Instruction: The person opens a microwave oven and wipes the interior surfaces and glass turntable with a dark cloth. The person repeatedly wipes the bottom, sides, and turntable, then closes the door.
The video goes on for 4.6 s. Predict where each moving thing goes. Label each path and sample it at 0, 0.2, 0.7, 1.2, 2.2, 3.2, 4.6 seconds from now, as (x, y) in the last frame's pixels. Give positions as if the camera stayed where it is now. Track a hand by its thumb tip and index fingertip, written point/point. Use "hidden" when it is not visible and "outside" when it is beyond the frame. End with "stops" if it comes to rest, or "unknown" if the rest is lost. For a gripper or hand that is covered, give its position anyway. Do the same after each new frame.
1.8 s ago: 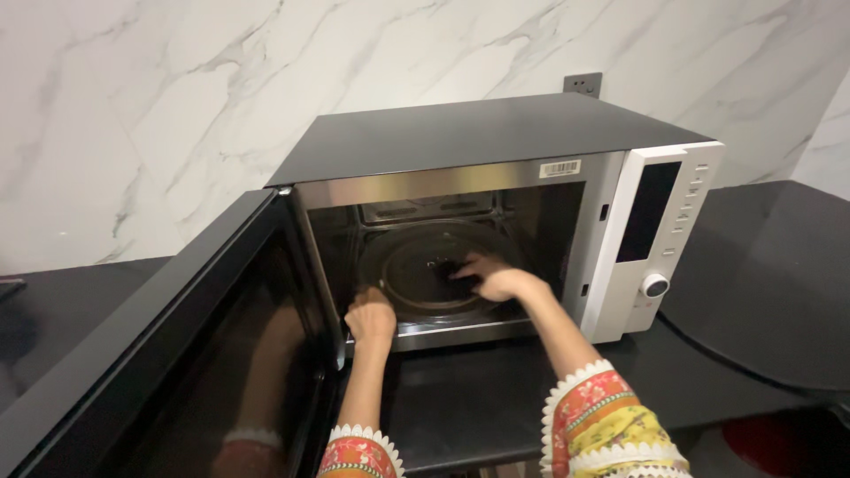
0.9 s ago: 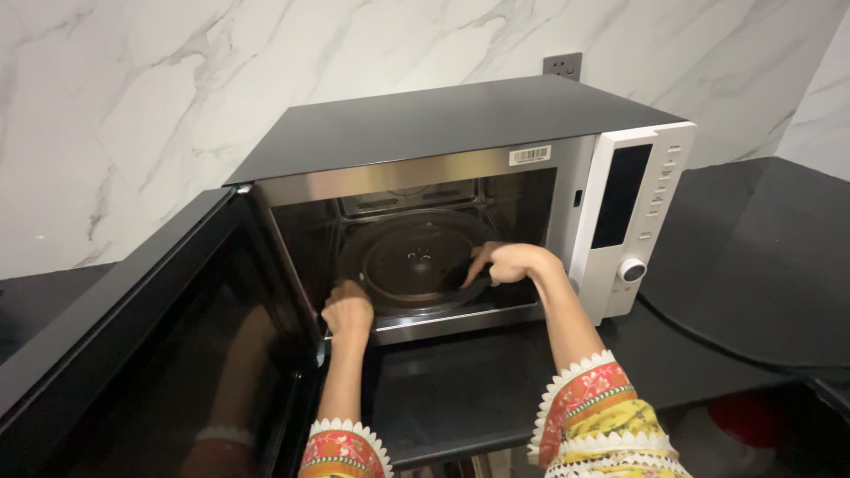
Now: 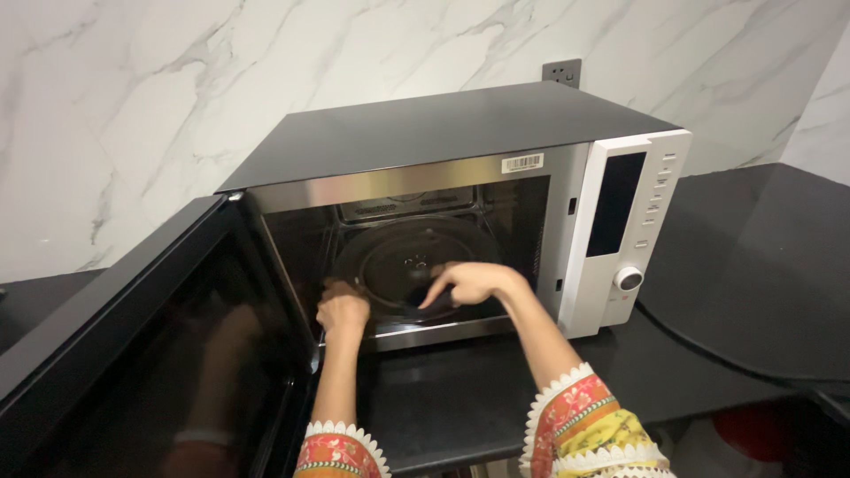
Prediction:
dark cloth: (430, 304) (405, 308) (450, 297) (420, 303) (452, 293) (445, 295) (403, 313)
left hand: (355, 286)/(335, 287) (355, 292)/(341, 283) (351, 293)/(327, 279) (352, 292)/(334, 280) (345, 292)/(319, 274) (351, 288)/(320, 277) (355, 296)/(354, 294)
right hand: (461, 303)/(425, 307) (438, 304)/(396, 309) (479, 299)/(445, 301) (448, 304)/(408, 309) (481, 299)/(447, 298) (474, 298)/(442, 299) (434, 311)/(403, 308)

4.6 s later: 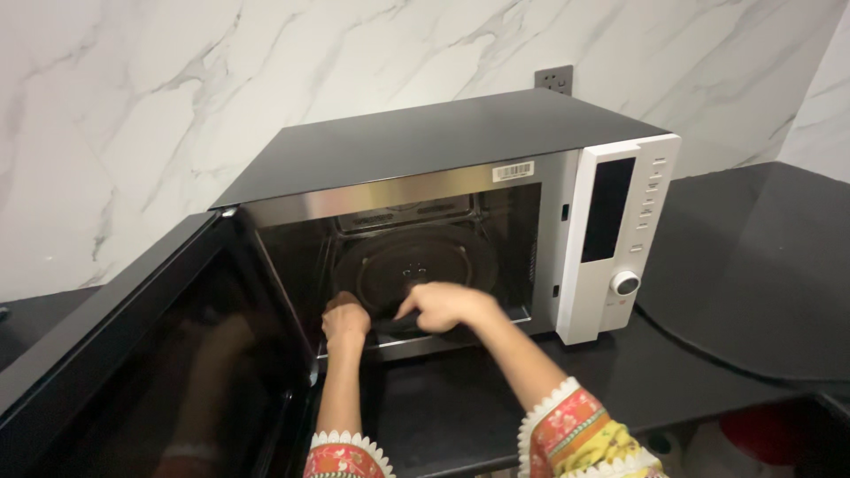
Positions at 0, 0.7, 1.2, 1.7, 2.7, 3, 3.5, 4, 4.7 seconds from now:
dark cloth: (398, 323) (385, 319) (465, 293) (380, 322) (381, 321) (458, 296) (374, 322) (443, 305) (461, 288)
right hand: (429, 320)/(399, 318) (399, 334)/(384, 320) (479, 309)/(457, 293) (403, 329)/(381, 318) (406, 329)/(382, 321) (480, 299)/(452, 295) (399, 329)/(375, 320) (462, 318)/(441, 304) (471, 297)/(456, 279)

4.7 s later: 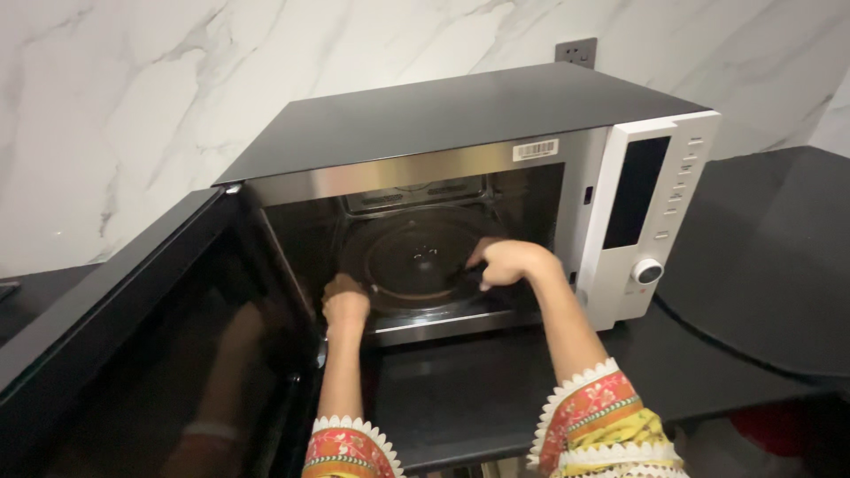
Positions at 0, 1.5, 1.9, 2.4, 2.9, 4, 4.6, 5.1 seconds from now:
dark cloth: (473, 276) (473, 196) (480, 204) (510, 224) (494, 323) (347, 236) (380, 305) (388, 329)
left hand: (358, 285)/(352, 289) (356, 290)/(356, 292) (365, 288)/(354, 296) (375, 283)/(361, 289) (373, 282)/(363, 288) (356, 291)/(355, 294) (341, 267)/(341, 270) (348, 271)/(348, 266)
right hand: (483, 286)/(468, 267) (455, 210)/(458, 195) (458, 213)/(471, 206) (480, 233)/(492, 232) (479, 281)/(498, 289) (345, 248)/(349, 247) (373, 291)/(343, 269) (407, 345)/(381, 332)

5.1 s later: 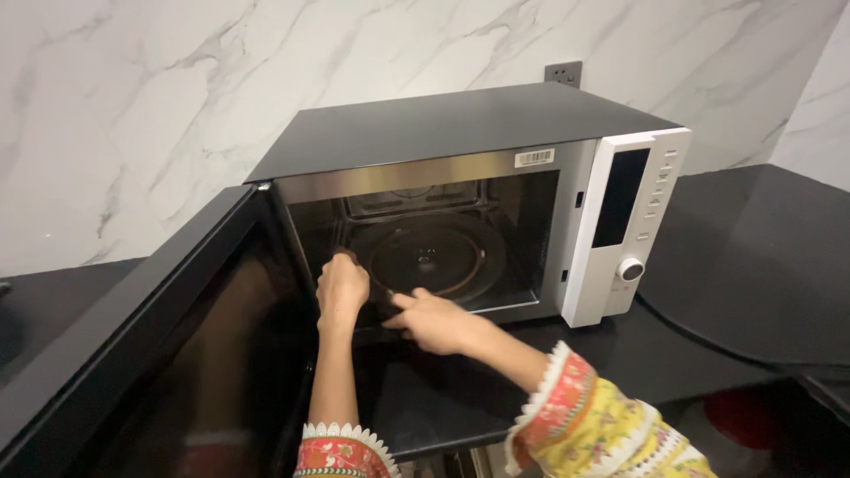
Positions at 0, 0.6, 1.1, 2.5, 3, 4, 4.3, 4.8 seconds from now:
dark cloth: (393, 323) (450, 248) (440, 254) (421, 273) (471, 255) (465, 264) (435, 278) (440, 270)
left hand: (355, 267)/(354, 263) (357, 279)/(353, 280) (358, 286)/(355, 285) (363, 283)/(354, 288) (356, 284)/(353, 286) (358, 278)/(350, 284) (369, 279)/(350, 285) (365, 280)/(352, 284)
right hand: (412, 338)/(386, 326) (450, 268)/(451, 258) (454, 270)/(445, 258) (424, 297)/(424, 288) (483, 270)/(472, 260) (481, 277)/(467, 268) (446, 298)/(440, 284) (459, 289)/(444, 277)

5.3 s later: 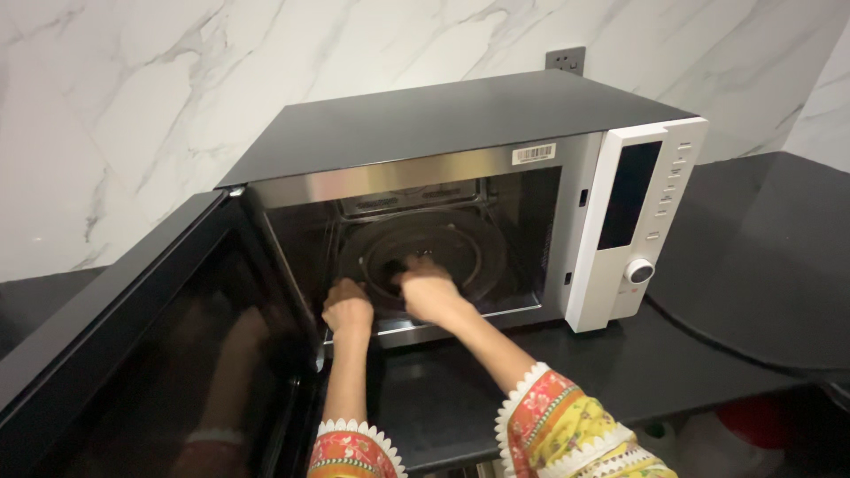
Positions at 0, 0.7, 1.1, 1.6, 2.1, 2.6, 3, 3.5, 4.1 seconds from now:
dark cloth: (394, 275) (396, 249) (402, 233) (442, 236) (431, 271) (378, 274) (380, 233) (454, 230) (403, 266)
right hand: (414, 296)/(402, 282) (407, 261)/(405, 260) (412, 243)/(405, 236) (452, 250)/(443, 243) (453, 287)/(434, 281) (401, 290)/(384, 281) (392, 235)/(382, 234) (469, 244)/(458, 237) (422, 280)/(407, 273)

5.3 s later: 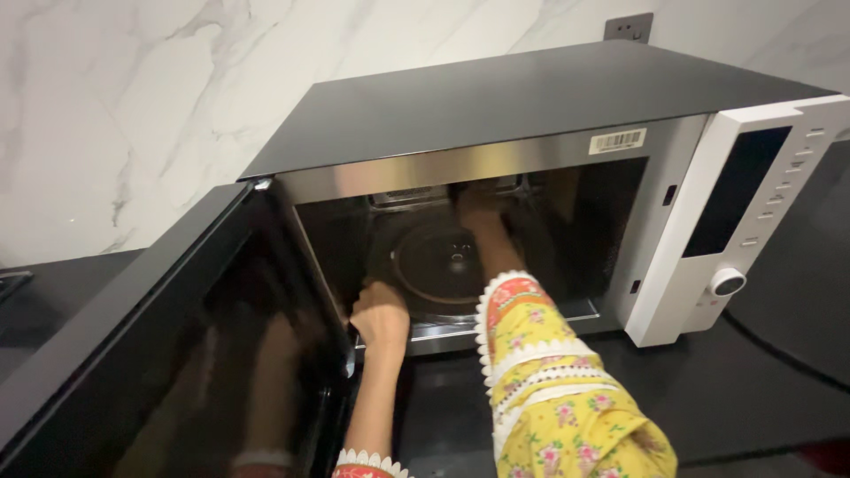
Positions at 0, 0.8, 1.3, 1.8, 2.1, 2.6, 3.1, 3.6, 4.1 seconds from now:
dark cloth: (460, 194) (492, 187) (528, 195) (510, 269) (468, 280) (490, 247) (412, 279) (473, 243) (480, 221)
right hand: (465, 200)/(470, 191) (482, 202)/(492, 186) (500, 219)/(520, 200) (502, 289)/(507, 282) (463, 291)/(459, 284) (507, 248)/(495, 226) (437, 303)/(406, 285) (490, 283)/(465, 248) (498, 245)/(480, 222)

